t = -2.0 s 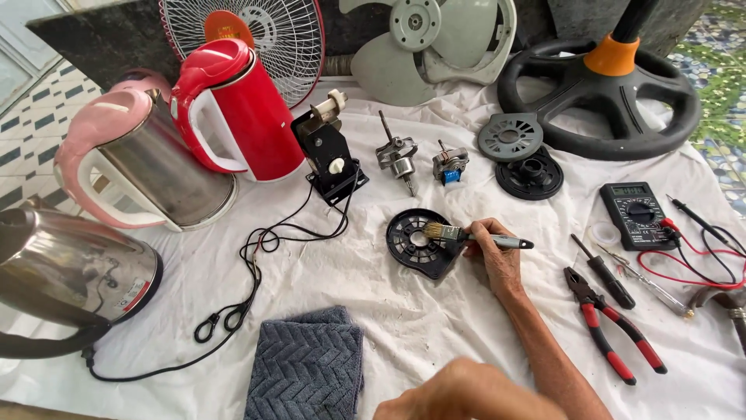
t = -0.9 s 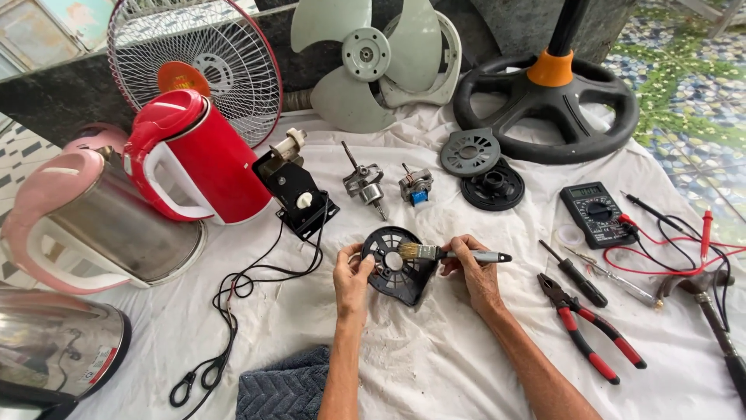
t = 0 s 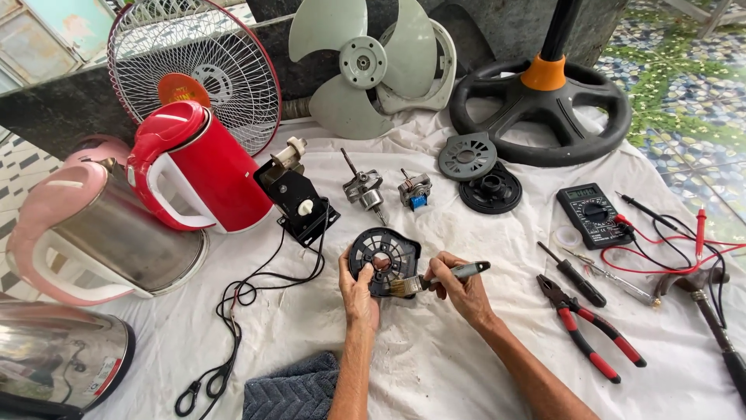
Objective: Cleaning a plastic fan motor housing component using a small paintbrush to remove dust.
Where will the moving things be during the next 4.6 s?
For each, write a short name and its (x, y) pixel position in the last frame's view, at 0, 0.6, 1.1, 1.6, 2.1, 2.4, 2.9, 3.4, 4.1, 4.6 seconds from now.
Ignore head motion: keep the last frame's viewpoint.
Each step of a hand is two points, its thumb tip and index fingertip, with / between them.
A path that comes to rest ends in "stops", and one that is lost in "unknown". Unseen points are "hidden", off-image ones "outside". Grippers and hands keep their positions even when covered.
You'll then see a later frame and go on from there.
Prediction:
black plastic motor housing cover: (384, 261) (384, 262) (389, 267) (387, 265) (389, 267) (392, 267) (391, 268) (403, 266) (408, 273) (411, 276)
small paintbrush with gray handle: (438, 278) (452, 272) (440, 274) (452, 271) (454, 272) (444, 277) (454, 271) (442, 272) stops
left hand: (371, 265)/(355, 245) (370, 261)/(356, 245) (373, 260)/(365, 245) (376, 259)/(366, 243) (373, 261)/(365, 244) (374, 261)/(367, 244) (374, 261)/(366, 245) (374, 257)/(368, 253) (366, 265)/(374, 259) (369, 259)/(380, 252)
right hand: (432, 258)/(427, 273) (449, 253)/(439, 268) (427, 272)/(423, 272) (444, 259)/(442, 266) (448, 255)/(442, 265) (430, 261)/(424, 276) (444, 253)/(436, 269) (429, 264)/(424, 269) (430, 263)/(423, 277) (427, 269)/(420, 277)

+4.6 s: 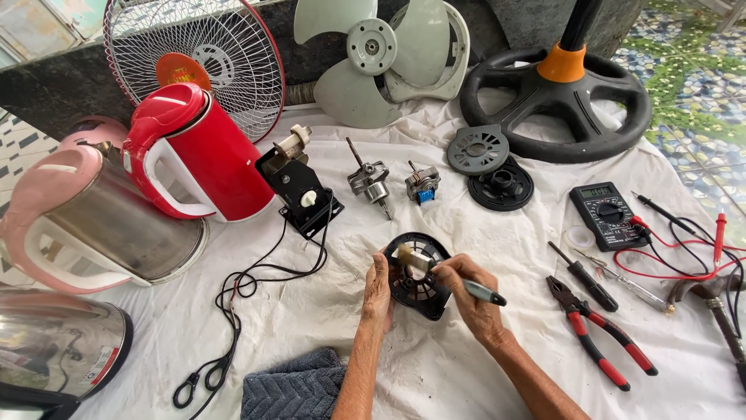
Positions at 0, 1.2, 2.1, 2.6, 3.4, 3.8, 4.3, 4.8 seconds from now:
black plastic motor housing cover: (417, 273) (422, 283) (403, 267) (399, 265) (402, 264) stops
small paintbrush with gray handle: (449, 275) (450, 280) (464, 277) (465, 273) (446, 284) (441, 296) (441, 288) (441, 288)
left hand: (375, 254)/(386, 246) (375, 251)/(396, 249) (352, 261)/(368, 255) (354, 255)/(367, 249) (356, 255)/(372, 250) (355, 257)/(371, 253) (360, 255)/(379, 251) (357, 252)/(386, 258)
right hand: (436, 268)/(428, 275) (440, 267)/(430, 280) (457, 257)/(451, 273) (456, 257)/(450, 270) (435, 272)/(433, 285) (427, 280)/(426, 293) stops

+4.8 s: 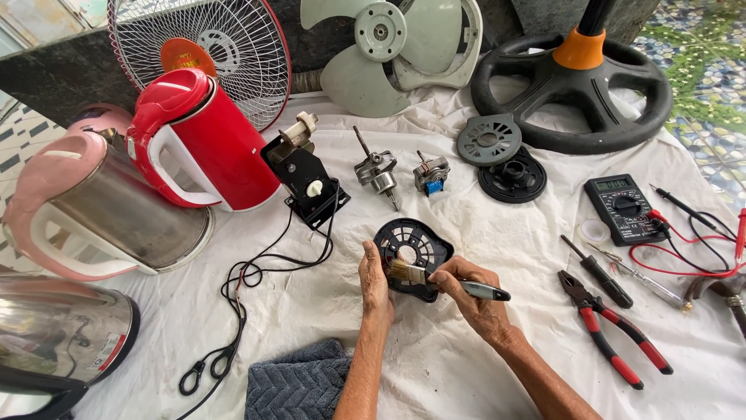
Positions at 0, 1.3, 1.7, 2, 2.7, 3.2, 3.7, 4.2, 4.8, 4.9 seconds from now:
left hand: (362, 243)/(391, 250) (368, 245)/(383, 241) (366, 244)/(384, 246) (369, 241)/(387, 237) (369, 245)/(378, 239) (372, 241)/(385, 235) (371, 240)/(390, 242) (370, 240)/(387, 244) (372, 241)/(383, 239) (373, 240)/(384, 237)
right hand: (435, 271)/(431, 281) (439, 271)/(439, 288) (454, 262)/(447, 278) (440, 270)/(437, 284) (444, 264)/(439, 280) (441, 267)/(437, 284) (435, 274)/(432, 286) (439, 269)/(436, 282) stops

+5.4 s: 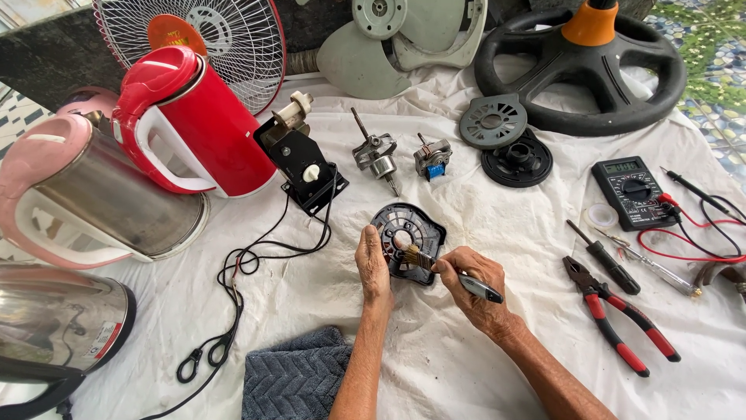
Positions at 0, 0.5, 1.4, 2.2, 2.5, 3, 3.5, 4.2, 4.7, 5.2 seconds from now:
small paintbrush with gray handle: (452, 274) (453, 273) (464, 256) (463, 256) (463, 256) (453, 262) (448, 263) (461, 255) stops
left hand: (370, 226)/(385, 227) (374, 225)/(390, 226) (375, 226)/(386, 227) (407, 242)/(389, 225) (407, 241)/(389, 225) (394, 231)/(392, 225) stops
right hand: (439, 257)/(437, 270) (440, 255)/(438, 267) (454, 242)/(448, 251) (453, 241)/(449, 250) (453, 242)/(447, 250) (441, 248)/(438, 254) (437, 251)/(435, 257) (449, 243)/(445, 247) stops

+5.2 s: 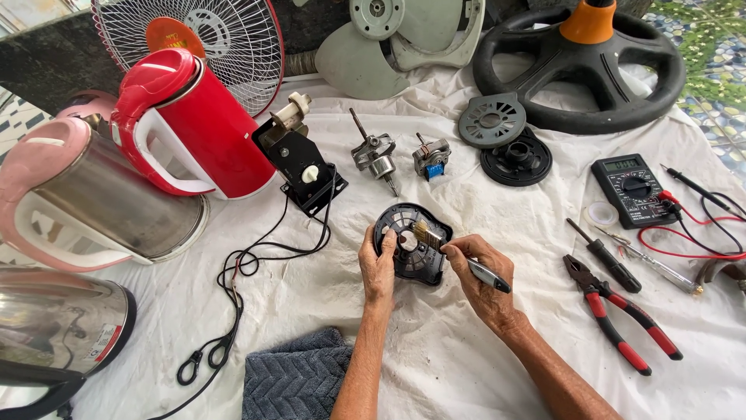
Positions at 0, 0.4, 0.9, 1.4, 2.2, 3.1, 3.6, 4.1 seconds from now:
small paintbrush with gray handle: (462, 257) (458, 257) (452, 261) (451, 262) (462, 255) (471, 251) (475, 247) (482, 245)
right hand: (449, 243)/(444, 249) (446, 243)/(443, 249) (439, 250)/(436, 255) (436, 253)/(435, 262) (451, 243)/(447, 252) (457, 238)/(453, 248) (462, 235)/(458, 246) (469, 229)/(462, 241)

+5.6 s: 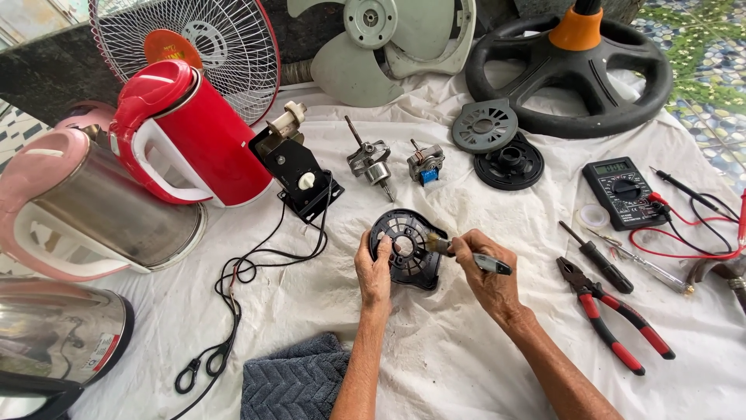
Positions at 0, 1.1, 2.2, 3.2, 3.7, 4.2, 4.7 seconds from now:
small paintbrush with gray handle: (466, 254) (466, 253) (470, 249) (460, 262) (456, 268) (462, 262) (461, 260)

